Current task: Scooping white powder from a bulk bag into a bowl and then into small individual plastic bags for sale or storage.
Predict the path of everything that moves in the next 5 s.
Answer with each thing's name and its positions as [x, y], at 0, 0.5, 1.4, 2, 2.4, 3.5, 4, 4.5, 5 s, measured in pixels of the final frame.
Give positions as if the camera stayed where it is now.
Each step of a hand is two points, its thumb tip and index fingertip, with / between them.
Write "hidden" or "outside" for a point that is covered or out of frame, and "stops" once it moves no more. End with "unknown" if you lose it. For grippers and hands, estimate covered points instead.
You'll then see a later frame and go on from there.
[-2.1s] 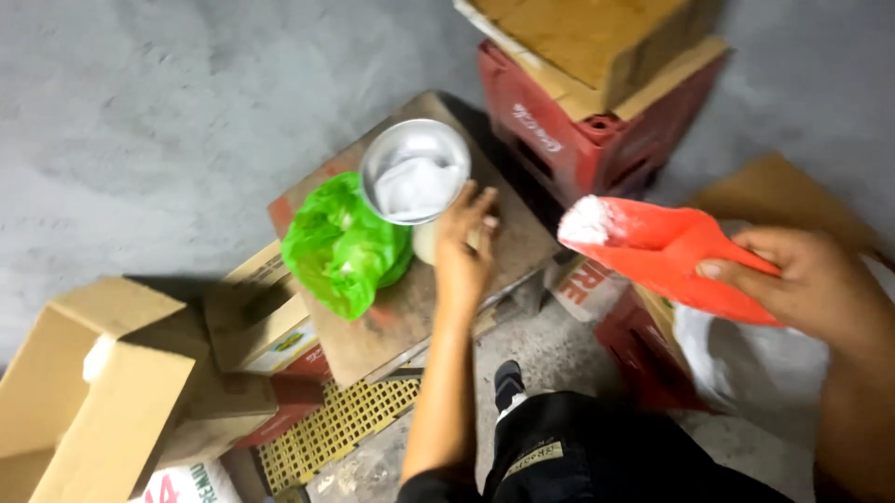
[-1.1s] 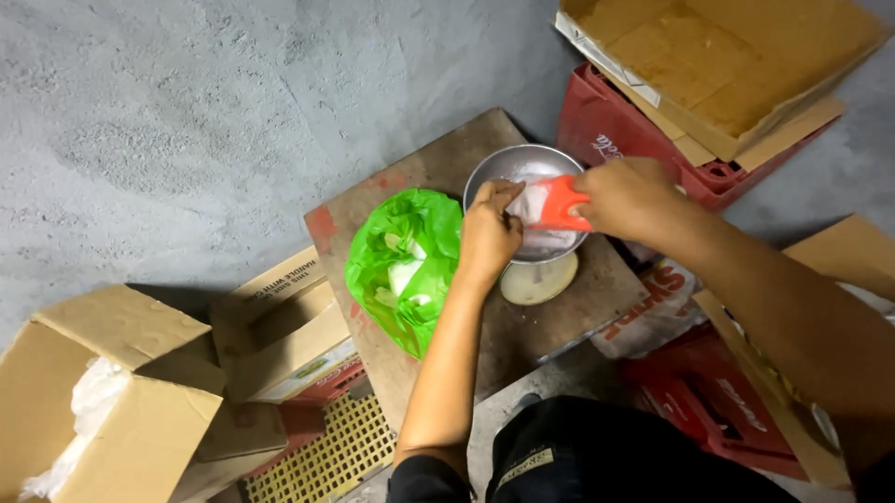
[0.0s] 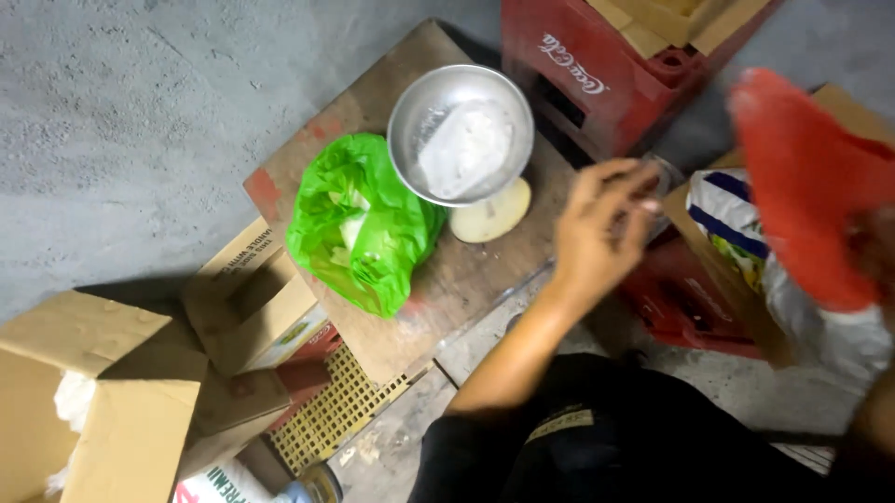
red plastic scoop: [811, 189] outside [811, 247] [843, 214] [822, 244] [846, 303] [778, 274] [882, 335] outside
large white woven sack: [783, 279] outside outside outside outside [887, 317] [864, 315] [837, 311] [865, 290]
left hand: [645, 200]/[644, 164] [893, 267]/[884, 214] [846, 233]/[845, 199] [862, 217]/[860, 188] [886, 222]/[882, 192] [834, 279]/[832, 233] [834, 274]/[826, 231] [835, 281]/[822, 235] [818, 264]/[803, 217]
right hand: [837, 225]/[829, 221] outside [818, 265]/[820, 272] [816, 253]/[817, 256] [825, 280]/[822, 272] [857, 319]/[862, 315] [788, 285]/[795, 278] outside outside

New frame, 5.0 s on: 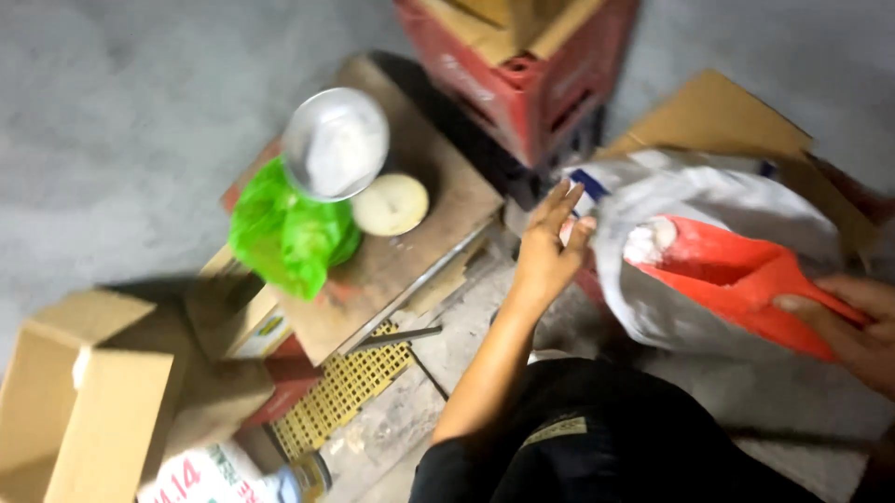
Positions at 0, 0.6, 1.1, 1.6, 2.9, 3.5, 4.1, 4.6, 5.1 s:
red plastic scoop: [734, 279] [425, 165] [352, 148] [333, 144] [729, 263] [671, 236] [642, 207] [663, 208] [676, 227]
large white woven sack: [706, 251] [648, 236] [648, 236] [648, 236] [648, 236] [703, 254] [707, 251] [709, 263] [707, 264]
left hand: [589, 223]/[576, 186] [315, 175]/[290, 152] [312, 168]/[283, 133] [299, 160]/[269, 127] [540, 194]/[533, 149] [635, 200]/[624, 166] [630, 195]/[622, 164] [625, 209]/[622, 177] [622, 208]/[619, 177]
right hand: [783, 305]/[784, 302] [450, 166]/[462, 157] [363, 151]/[379, 133] [341, 153]/[349, 129] [797, 284]/[788, 297] [686, 244]/[689, 256] [653, 208]/[661, 222] [657, 238]/[659, 234] [688, 241]/[693, 238]

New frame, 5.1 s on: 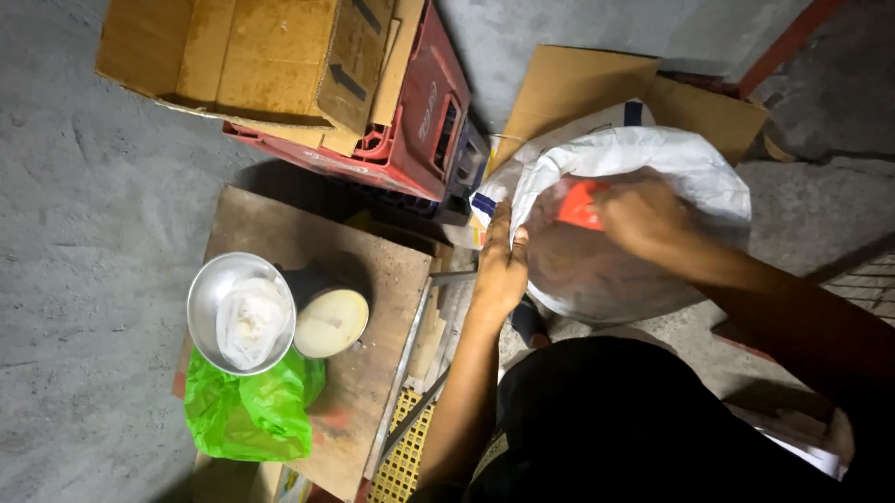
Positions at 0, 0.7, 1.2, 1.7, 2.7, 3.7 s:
red plastic scoop: [582, 205] [559, 210] [633, 236] [629, 223] [252, 321] [199, 342]
large white woven sack: [626, 221] [627, 216] [623, 214] [620, 216] [503, 268] [503, 268]
left hand: [522, 230]/[504, 200] [536, 228]/[517, 199] [545, 228]/[515, 200] [491, 250]/[464, 222] [225, 337]/[184, 325] [195, 332]/[159, 323]
right hand: [598, 214]/[601, 206] [571, 213]/[573, 207] [675, 244]/[680, 228] [689, 219]/[686, 209] [247, 312]/[251, 288] [198, 339]/[198, 321]

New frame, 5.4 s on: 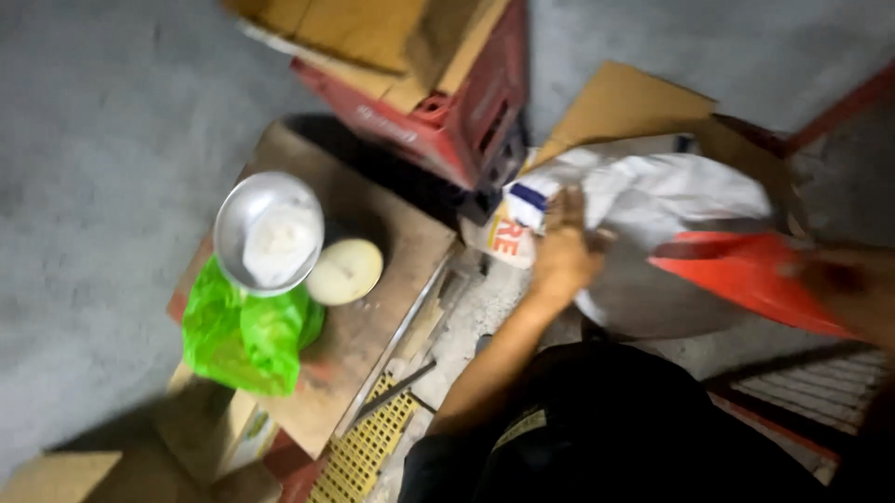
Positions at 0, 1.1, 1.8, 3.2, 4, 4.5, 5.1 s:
red plastic scoop: [748, 277] [642, 222] [664, 223] [643, 230] [614, 242] [679, 269] [671, 246]
large white woven sack: [664, 231] [686, 246] [677, 245] [676, 258] [667, 256] [671, 259] [665, 225]
left hand: [611, 235]/[575, 187] [602, 229]/[595, 196] [609, 231]/[600, 195] [607, 226]/[595, 199] [612, 226]/[596, 202] [620, 233]/[599, 203] [532, 235]/[508, 206]
right hand: [820, 272]/[825, 258] [662, 236]/[668, 232] [678, 227]/[687, 219] [660, 242]/[659, 233] [630, 253]/[637, 258] [716, 283]/[713, 270] [722, 247]/[713, 236]

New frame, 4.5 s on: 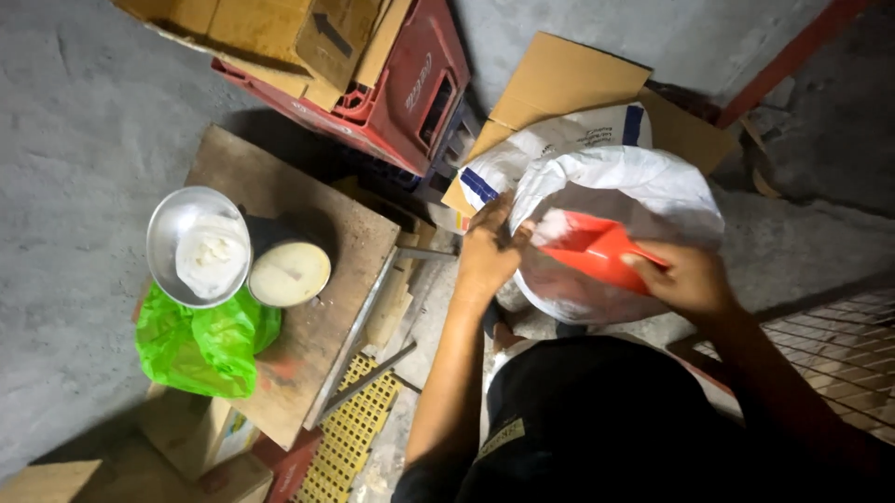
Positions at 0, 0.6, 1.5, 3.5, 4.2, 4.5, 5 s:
red plastic scoop: [596, 250] [583, 230] [226, 274] hidden [538, 204] [531, 218] [551, 215]
large white woven sack: [611, 228] [604, 194] [604, 194] [614, 228] [602, 233] [608, 237] [608, 238]
small clear plastic bag of white powder: [210, 254] [210, 254] [217, 279] [205, 266] stops
left hand: [528, 224]/[508, 194] [436, 238]/[411, 210] [184, 288]/[146, 272] [538, 252]/[506, 208] [493, 215]/[482, 187] [498, 218]/[489, 191] [507, 220]/[497, 193]
right hand: [629, 262]/[628, 247] [628, 228]/[621, 216] [232, 264]/[232, 246] unknown

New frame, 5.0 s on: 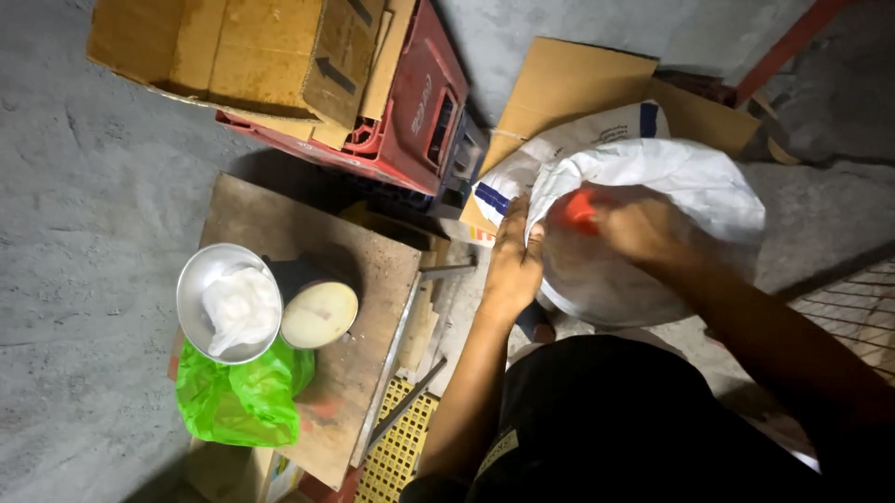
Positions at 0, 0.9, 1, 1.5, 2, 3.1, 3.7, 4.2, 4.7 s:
red plastic scoop: [580, 211] [609, 232] [601, 228] [567, 226] [653, 262] [260, 305] [200, 344] [175, 342] [205, 313]
large white woven sack: [643, 228] [638, 228] [639, 228] [635, 232] [627, 235] [423, 308] stops
small clear plastic bag of white powder: [240, 307] [240, 307] [240, 307] [240, 307] [240, 307] [246, 316] [224, 342] [214, 338] [220, 331]
left hand: [539, 225]/[524, 196] [539, 228]/[524, 196] [538, 228]/[523, 196] [536, 230]/[520, 200] [541, 238]/[517, 204] [221, 317]/[192, 293] [198, 314]/[175, 294] [174, 315]/[144, 291] [157, 327]/[129, 317]
right hand: [600, 220]/[606, 212] [620, 239]/[628, 233] [614, 238]/[625, 235] [590, 237]/[590, 233] [703, 266]/[704, 246] [278, 298]/[270, 276] [214, 337]/[202, 316] [191, 329]/[197, 326] [221, 311]/[216, 288]

